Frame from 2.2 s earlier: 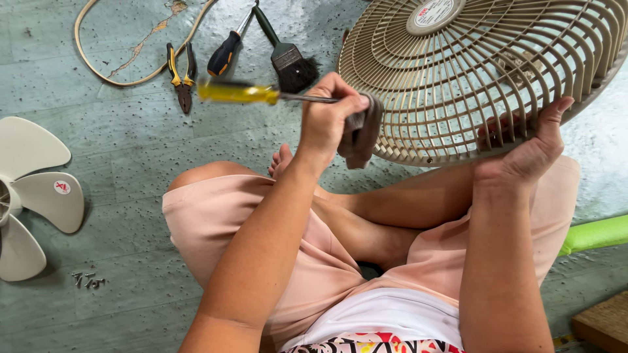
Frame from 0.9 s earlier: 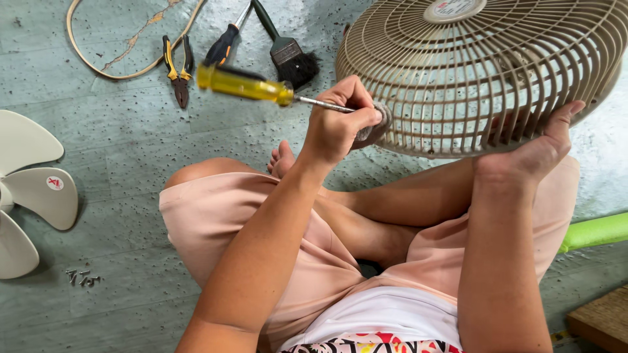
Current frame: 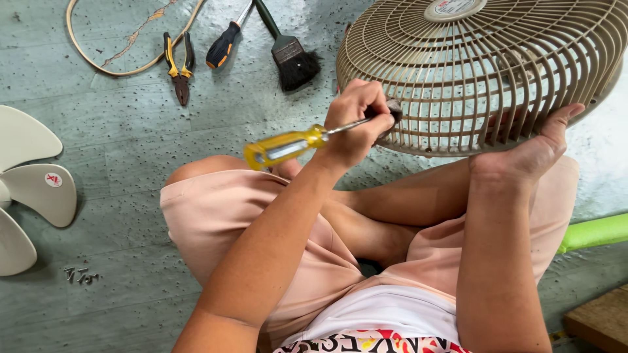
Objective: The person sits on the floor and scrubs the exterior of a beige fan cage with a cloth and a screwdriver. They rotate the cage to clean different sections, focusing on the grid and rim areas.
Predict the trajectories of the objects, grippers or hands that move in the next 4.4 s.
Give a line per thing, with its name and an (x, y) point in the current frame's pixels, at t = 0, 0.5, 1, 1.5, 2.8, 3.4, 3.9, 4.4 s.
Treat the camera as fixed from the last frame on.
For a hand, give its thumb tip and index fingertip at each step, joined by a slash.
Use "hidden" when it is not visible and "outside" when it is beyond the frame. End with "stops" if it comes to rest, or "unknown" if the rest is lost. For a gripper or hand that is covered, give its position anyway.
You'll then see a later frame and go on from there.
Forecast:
beige fan cage: (479, 65) (476, 58) (475, 59) (473, 60) (468, 63) (465, 67) (458, 67) (459, 68)
yellow-handled screwdriver: (314, 137) (339, 176) (288, 104) (313, 114) (305, 109) (332, 145) (313, 192) (341, 173)
gray-brown cloth: (390, 116) (398, 103) (390, 125) (391, 142) (378, 136) (385, 152) (399, 127) (396, 145)
left hand: (389, 118)/(375, 118) (394, 113)/(386, 115) (391, 118)/(379, 120) (394, 123)/(380, 126) (397, 109)/(378, 118) (377, 159)/(375, 156) (381, 145)/(388, 137) (388, 142)/(385, 140)
right hand: (583, 108)/(553, 78) (580, 104)/(550, 84) (586, 104)/(548, 74) (578, 109)/(544, 78) (566, 115)/(538, 84) (564, 117)/(534, 89) (556, 121)/(531, 96) (551, 118)/(519, 92)

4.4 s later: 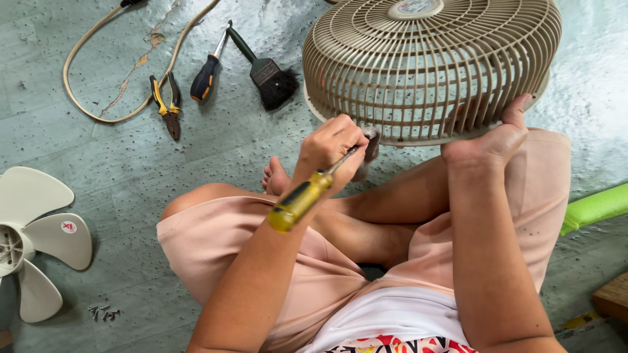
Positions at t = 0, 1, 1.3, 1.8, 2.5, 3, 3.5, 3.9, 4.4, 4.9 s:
beige fan cage: (430, 63) (428, 61) (425, 62) (424, 61) (415, 61) (414, 51) (433, 37) (448, 45) (453, 39) (458, 46)
yellow-handled screwdriver: (320, 181) (315, 197) (340, 198) (340, 197) (310, 183) (320, 165) (327, 169) (366, 170) (358, 164) (380, 166)
gray-brown cloth: (368, 147) (369, 142) (374, 138) (372, 136) (366, 136) (360, 146) (389, 135) (415, 141) (410, 142) (426, 142)
left hand: (361, 146)/(357, 144) (361, 155)/(359, 154) (371, 150)/(370, 147) (369, 148)/(368, 146) (365, 144)/(359, 143) (360, 130)/(354, 128) (387, 125)/(381, 124) (409, 126)/(404, 125) (409, 125)/(402, 126) (420, 127)/(416, 125)
right hand: (528, 97)/(494, 76) (523, 101)/(495, 81) (518, 101)/(491, 76) (520, 97)/(490, 74) (509, 103)/(478, 83) (492, 101)/(445, 81) (475, 95)/(445, 85) (457, 103)/(439, 95) (457, 102)/(437, 91) (471, 100)/(450, 88)

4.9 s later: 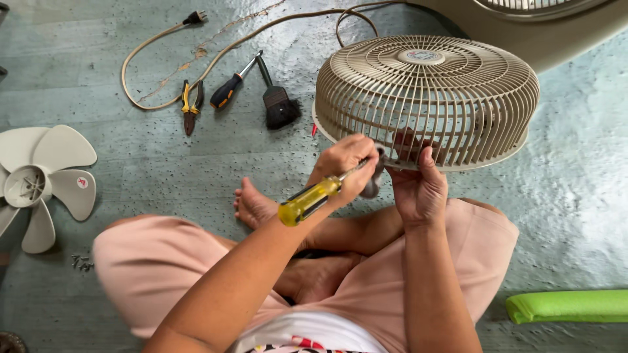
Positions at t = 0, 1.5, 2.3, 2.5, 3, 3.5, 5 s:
beige fan cage: (426, 102) (401, 98) (407, 99) (412, 99) (412, 102) (414, 101) (425, 103)
yellow-handled screwdriver: (331, 185) (300, 180) (315, 185) (320, 217) (290, 176) (311, 164) (310, 96)
gray-brown cloth: (375, 175) (347, 148) (354, 138) (353, 141) (350, 149) (351, 174) (346, 156)
left hand: (372, 160)/(369, 158) (348, 151)/(341, 147) (356, 151)/(349, 148) (358, 156)/(358, 148) (346, 143)/(342, 140) (359, 143)/(355, 141) (370, 129)/(363, 125)
right hand: (430, 150)/(417, 136) (423, 145)/(414, 130) (421, 153)/(414, 136) (423, 153)/(416, 138) (419, 157)/(413, 140) (412, 165)/(413, 147) (411, 170)/(414, 153)

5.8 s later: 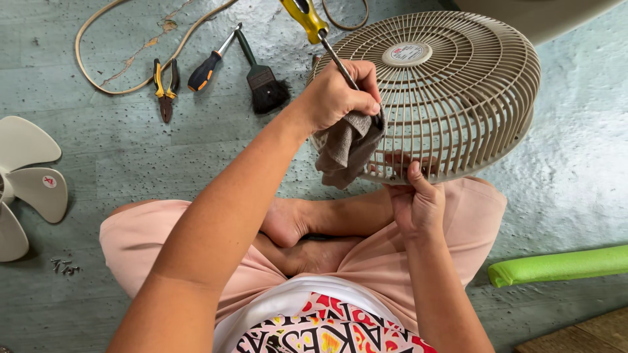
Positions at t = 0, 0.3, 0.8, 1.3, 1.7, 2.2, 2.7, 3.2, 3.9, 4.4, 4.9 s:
yellow-handled screwdriver: (317, 30) (276, 98) (290, 180) (287, 43) (302, 140) (305, 139) (293, 166) (318, 188) (312, 209) (284, 138) (307, 175)
gray-brown cloth: (349, 145) (351, 143) (376, 138) (346, 143) (357, 152) (344, 160) (361, 141) (376, 126) (355, 129) (354, 165) (361, 161)
left hand: (376, 106)/(371, 102) (371, 100)/(360, 103) (370, 146)/(364, 146) (365, 101)/(358, 101) (370, 117)/(361, 115) (367, 112)/(357, 113) (362, 134)/(354, 132) (366, 141)/(362, 138) (366, 145)/(367, 129) (362, 137)/(357, 135) (362, 151)/(357, 146)
right hand: (415, 164)/(414, 148) (417, 156)/(417, 139) (426, 136)/(412, 125) (416, 143)/(409, 130) (417, 138)/(405, 126) (409, 137)/(403, 121) (422, 127)/(405, 116) (422, 124)/(407, 114) (426, 115)/(411, 104) (424, 123)/(409, 112) (413, 129)/(403, 119)

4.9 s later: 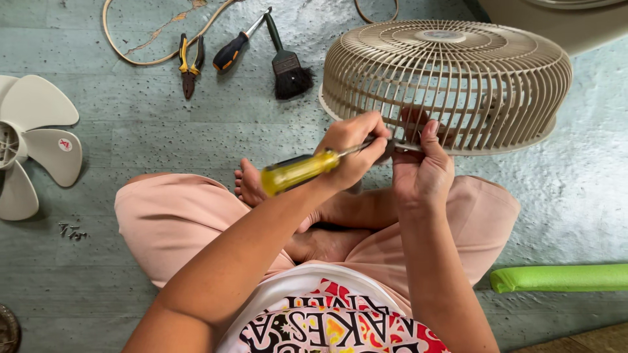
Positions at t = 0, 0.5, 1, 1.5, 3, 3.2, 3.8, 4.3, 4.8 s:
yellow-handled screwdriver: (327, 160) (340, 153) (304, 115) (278, 123) (291, 198) (266, 189) (330, 179) (314, 182) (314, 166)
gray-brown cloth: (383, 150) (381, 144) (363, 161) (348, 168) (367, 145) (355, 138) (372, 151) (372, 149) (361, 169)
left hand: (385, 140)/(380, 134) (393, 139)/(388, 134) (377, 133)/(372, 132) (372, 144)/(371, 141) (358, 146)/(350, 141) (359, 148)/(348, 141) (372, 144)/(366, 141) (370, 143)/(364, 143) (371, 148)/(363, 144)
right hand: (436, 123)/(426, 112) (447, 129)/(434, 115) (447, 136)/(428, 120) (428, 133)/(413, 118) (441, 135)/(411, 131) (434, 137)/(415, 129) (414, 139)/(406, 127) (416, 140)/(406, 128) (412, 148)/(410, 134)

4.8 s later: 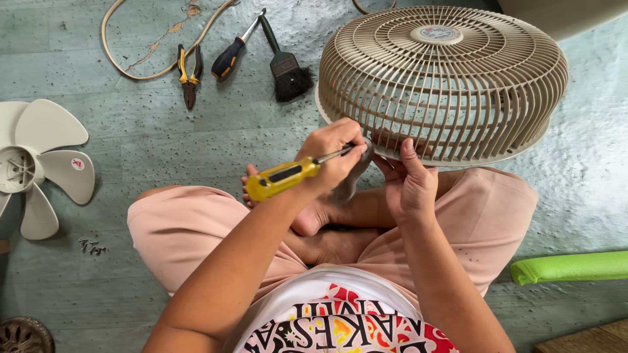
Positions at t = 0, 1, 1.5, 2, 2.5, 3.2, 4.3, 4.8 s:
beige fan cage: (442, 85) (438, 83) (435, 85) (440, 86) (442, 85) (446, 85) (452, 81) (458, 74)
yellow-handled screwdriver: (307, 168) (323, 214) (313, 156) (309, 148) (319, 179) (340, 86) (347, 14) outside
gray-brown cloth: (355, 169) (370, 129) (363, 148) (359, 150) (372, 139) (364, 146) (361, 138) (361, 114)
left hand: (364, 146)/(356, 143) (365, 139)/(362, 135) (369, 123)/(361, 121) (369, 119)/(360, 115) (372, 129)/(366, 128) (394, 106)/(382, 103) (394, 105)/(386, 96) (380, 60)/(374, 53)
right hand: (409, 142)/(408, 127) (415, 131)/(405, 119) (413, 137)/(407, 124) (416, 142)/(411, 131) (417, 145)/(412, 135) (423, 152)/(418, 141) (420, 157)/(414, 147) (428, 144)/(419, 137)

